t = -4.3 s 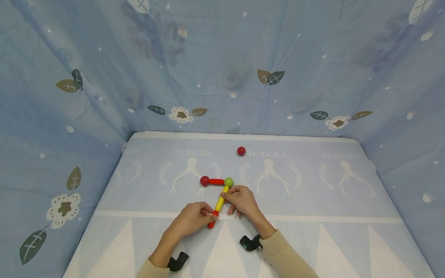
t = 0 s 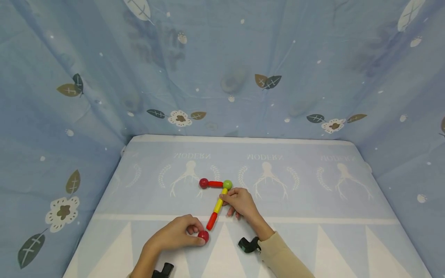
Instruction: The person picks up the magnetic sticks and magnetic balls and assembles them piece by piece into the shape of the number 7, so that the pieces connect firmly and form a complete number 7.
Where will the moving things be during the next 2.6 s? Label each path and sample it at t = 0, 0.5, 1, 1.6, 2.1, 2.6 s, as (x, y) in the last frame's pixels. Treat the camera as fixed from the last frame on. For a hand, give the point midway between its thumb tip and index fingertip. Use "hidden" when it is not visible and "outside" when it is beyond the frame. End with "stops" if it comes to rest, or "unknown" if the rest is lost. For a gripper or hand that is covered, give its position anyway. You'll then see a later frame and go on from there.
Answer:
left hand: (202, 238) (203, 238) (202, 222) (204, 180) (205, 183) (204, 184)

